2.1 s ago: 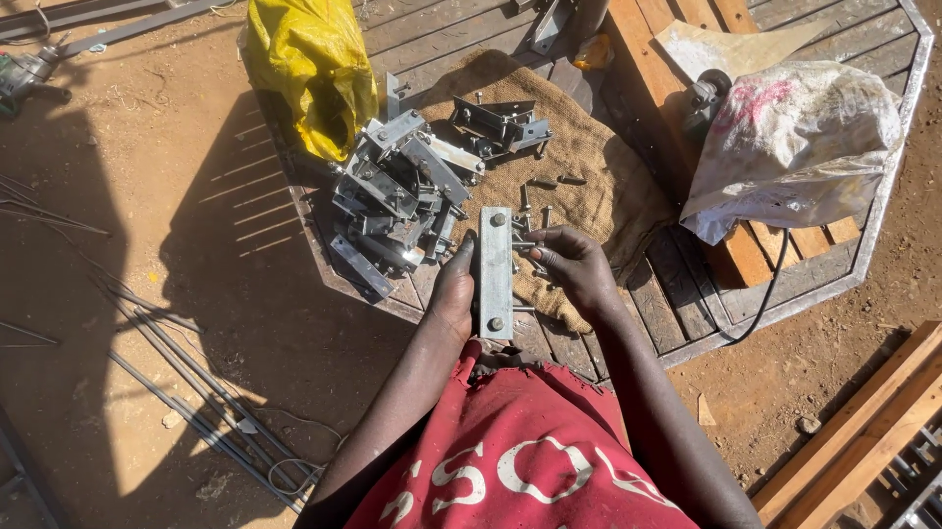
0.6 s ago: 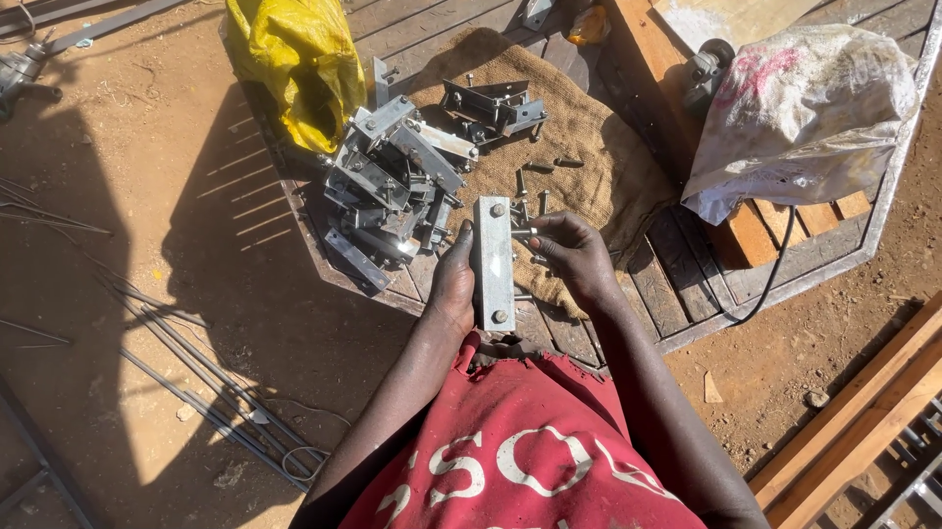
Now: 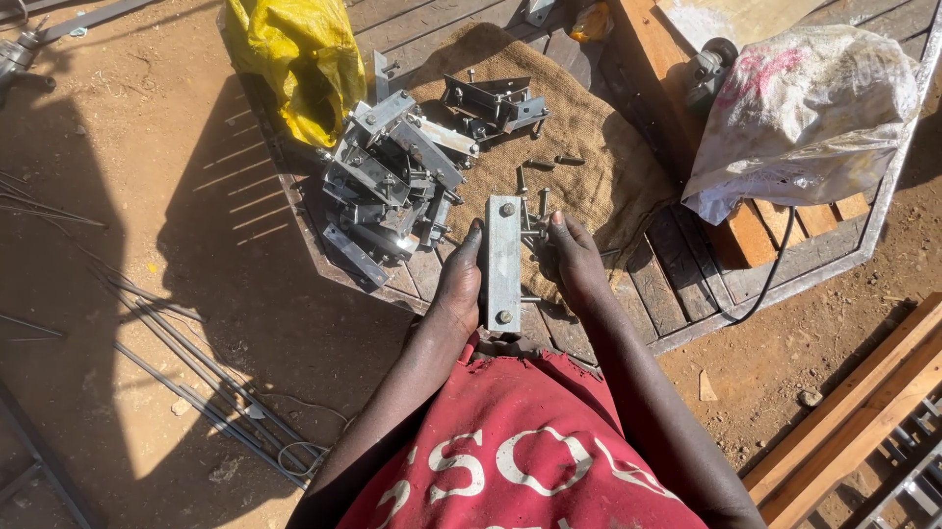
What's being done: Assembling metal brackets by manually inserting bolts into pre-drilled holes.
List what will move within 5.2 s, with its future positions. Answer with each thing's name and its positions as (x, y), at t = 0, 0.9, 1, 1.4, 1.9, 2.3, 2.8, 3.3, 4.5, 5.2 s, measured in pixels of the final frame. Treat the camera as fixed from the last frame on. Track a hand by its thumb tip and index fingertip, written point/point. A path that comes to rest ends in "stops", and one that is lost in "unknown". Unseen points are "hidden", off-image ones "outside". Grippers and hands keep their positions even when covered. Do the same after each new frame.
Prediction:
gray steel angle bracket: (503, 263) (488, 251) (483, 253) (486, 252) (467, 248) (455, 236) (457, 235) (463, 237) (467, 242) (476, 248)
steel bolt: (533, 234) (511, 216) (506, 217) (513, 213) (481, 212) (469, 201) (472, 199) (477, 199) (480, 203) (492, 210)
steel bolt: (530, 300) (524, 283) (521, 284) (524, 285) (511, 266) (507, 254) (507, 254) (512, 258) (518, 263) (520, 275)
left hand: (485, 224)/(503, 228) (470, 218)/(492, 234) (470, 217)/(492, 232) (470, 218)/(492, 233) (451, 222)/(477, 227) (440, 212)/(465, 218) (437, 212)/(463, 219) (438, 211)/(465, 219) (439, 215)/(467, 223) (445, 216)/(472, 223)
right hand: (556, 214)/(538, 229) (553, 216)/(552, 182) (559, 212)/(549, 195) (550, 213)/(541, 189) (533, 252)/(519, 248) (522, 252)/(513, 235) (523, 257)/(519, 244) (530, 240)/(523, 259) (535, 247)/(528, 257) (530, 257)/(527, 271)

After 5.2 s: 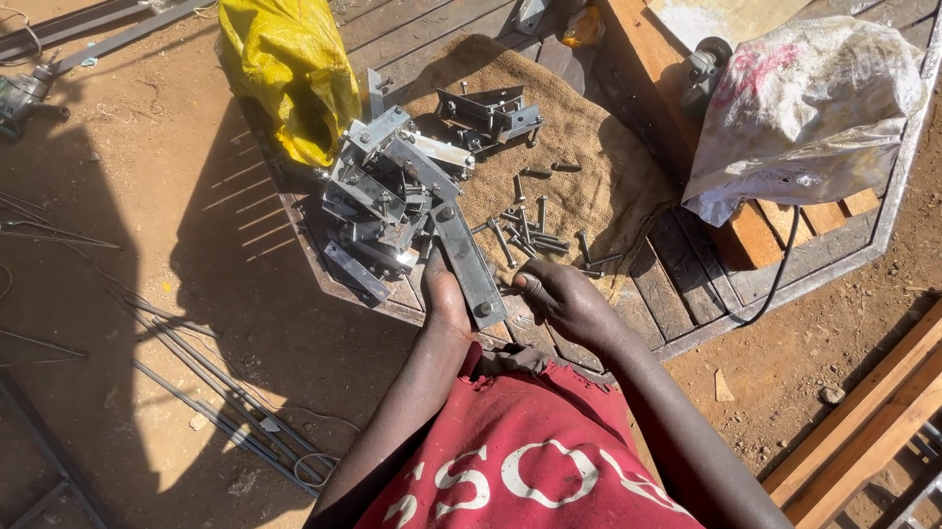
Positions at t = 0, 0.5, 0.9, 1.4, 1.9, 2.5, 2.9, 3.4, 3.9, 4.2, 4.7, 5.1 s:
gray steel angle bracket: (468, 263) (443, 255) (443, 262) (447, 261) (440, 251) (435, 241) (445, 239) (445, 249) (444, 252) (431, 249) (428, 248) (423, 236)
steel bolt: (483, 225) (458, 217) (457, 223) (462, 221) (449, 212) (451, 203) (465, 199) (462, 207) (458, 210) hidden hidden hidden
steel bolt: (509, 291) (493, 277) (490, 284) (497, 281) (488, 272) (485, 265) (489, 271) (486, 275) (485, 276) (477, 260) (474, 247) (467, 229)
left hand: (436, 233)/(463, 239) (426, 230)/(452, 238) (422, 234)/(448, 241) (424, 232)/(451, 240) (411, 224)/(440, 227) (415, 211)/(436, 218) (422, 209)/(441, 216) (427, 215)/(446, 224) (425, 220)/(443, 236) (419, 216)/(431, 237) (419, 215)/(427, 233) (414, 199)/(423, 215)
right hand: (518, 273)/(517, 287) (648, 294)/(615, 272) (635, 254)/(602, 252) (699, 315)/(632, 323) (507, 267)/(501, 239) (493, 269)/(498, 263) (509, 238)/(512, 298) (496, 266)/(497, 278) (509, 267)/(505, 267) (528, 261)/(531, 217) (525, 236)/(526, 196) (507, 224)/(506, 186)

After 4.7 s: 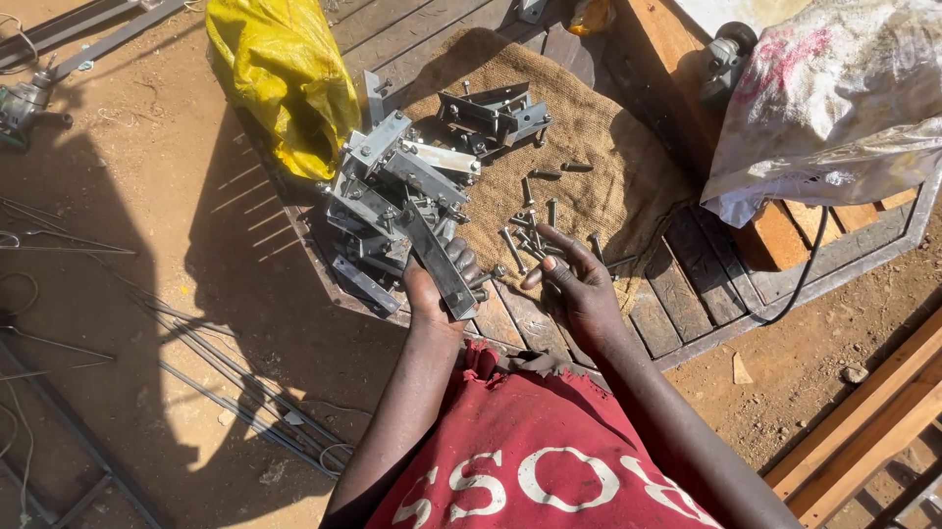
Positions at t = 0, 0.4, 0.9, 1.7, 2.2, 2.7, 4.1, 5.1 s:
gray steel angle bracket: (439, 262) (433, 250) (408, 187) (400, 198) stops
rusty steel angle bracket: (471, 113) (471, 113) (471, 113) (506, 143) (482, 256) (480, 270) (461, 238) (485, 268)
steel bolt: (486, 278) (479, 257) hidden hidden hidden hidden hidden hidden
steel bolt: hidden hidden hidden hidden hidden hidden (539, 213) (520, 209)
left hand: (427, 235)/(437, 253) (422, 220)/(432, 236) (385, 165)/(380, 160) (470, 197)/(486, 206) (493, 245)/(487, 248) (492, 262)/(470, 264) (424, 188)/(436, 202) (466, 222)/(459, 217)
right hand: (539, 266)/(539, 221) (520, 253)/(517, 208) (546, 201)/(542, 196) (535, 178)/(533, 179) (551, 224)/(557, 226) (576, 211)/(576, 209) (544, 213)/(542, 209) (524, 213)/(528, 208)

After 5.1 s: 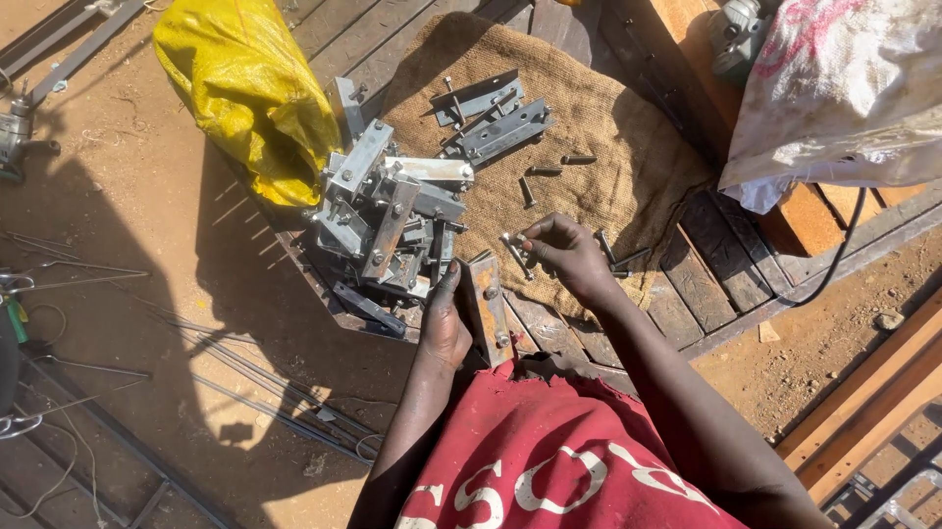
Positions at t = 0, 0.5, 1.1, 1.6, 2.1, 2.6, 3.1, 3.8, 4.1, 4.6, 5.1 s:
rusty steel angle bracket: (487, 309) (514, 343) (523, 357) (520, 365) (520, 365) (509, 345) (510, 349) (517, 340) stops
steel bolt: (518, 240) (507, 272) (521, 286) (519, 290) (517, 287) (522, 302) (521, 305) (530, 299) stops
left hand: (461, 263)/(454, 250) (487, 282)/(499, 276) (508, 295)/(513, 298) (506, 300)/(517, 293) (505, 300)/(516, 294) (476, 286)/(505, 295) (486, 298)/(512, 298) (490, 278)/(519, 296) stops
right hand: (522, 244)/(526, 236) (520, 276)/(526, 259) (539, 273)/(536, 289) (546, 281)/(528, 267) (536, 282)/(529, 281) (559, 278)/(543, 241) (556, 269)/(543, 230) (536, 280)/(531, 262) (541, 285)/(537, 266) (538, 289)/(536, 266) (533, 284)/(528, 258)

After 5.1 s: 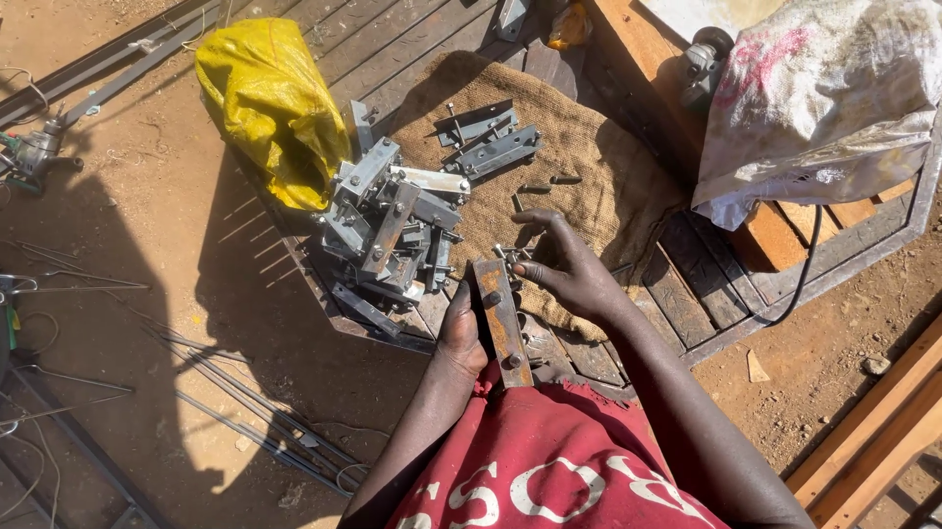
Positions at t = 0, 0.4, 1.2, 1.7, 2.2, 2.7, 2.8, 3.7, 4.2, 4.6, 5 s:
rusty steel angle bracket: (500, 323) (489, 317) (313, 278) (281, 243) (310, 266) (336, 273) (344, 278) (388, 303) (427, 317) (421, 332) (478, 323)
left hand: (476, 263)/(509, 281) (453, 266)/(479, 267) (262, 253)/(289, 240) (232, 226)/(261, 215) (263, 255)/(292, 232) (286, 263)/(320, 243) (296, 267)/(327, 245) (355, 278)/(367, 273) (382, 281)/(416, 275) (381, 295)/(416, 290) (446, 319)/(449, 322)
right hand: (513, 256)/(511, 235) (492, 242)/(496, 258) (316, 137)/(316, 135) (318, 148)/(324, 148) (299, 130)/(299, 137) (254, 111)/(254, 106) (252, 100)/(251, 89) (473, 246)/(472, 229) (489, 323)/(476, 314) (458, 367)/(461, 348) (482, 337)/(486, 352)

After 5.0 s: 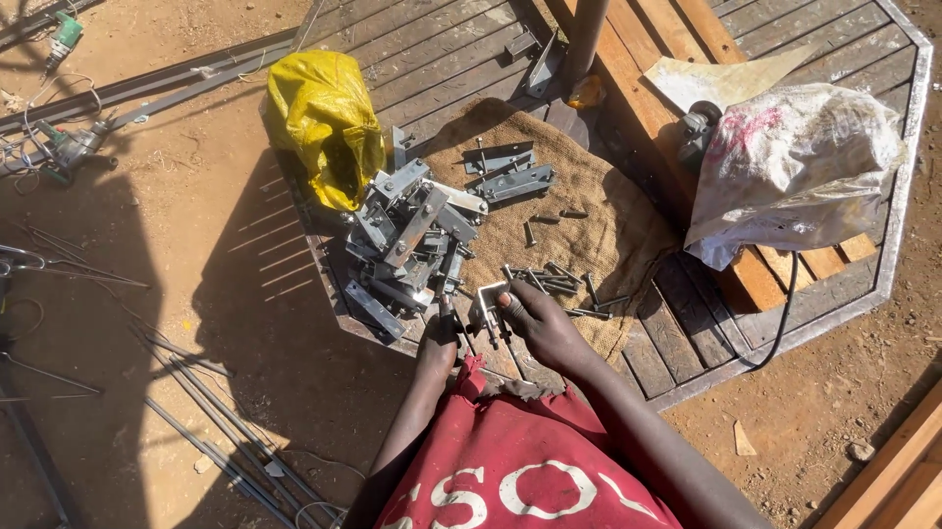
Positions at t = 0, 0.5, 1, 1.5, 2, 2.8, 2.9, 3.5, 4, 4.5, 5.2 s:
rusty steel angle bracket: (489, 306) (483, 298) (464, 309) (468, 305) (471, 302) (477, 306) (477, 308) (482, 305) stops
left hand: (456, 310)/(456, 317) (480, 285)/(490, 288) (454, 287)/(463, 294) (457, 288)/(462, 290) (462, 283)/(469, 288) (465, 291)/(473, 285) (465, 292)/(473, 286) (472, 288)/(484, 293) (471, 280)/(483, 287) stops
right hand: (499, 298)/(500, 315) (520, 266)/(517, 283) (521, 275)/(507, 278) (505, 283)/(497, 272) (502, 292)/(504, 271) (507, 287)/(505, 284) (509, 285)/(506, 291) (527, 270)/(514, 286) (510, 288)/(511, 273) (519, 279)/(511, 277) (514, 284)/(510, 281)

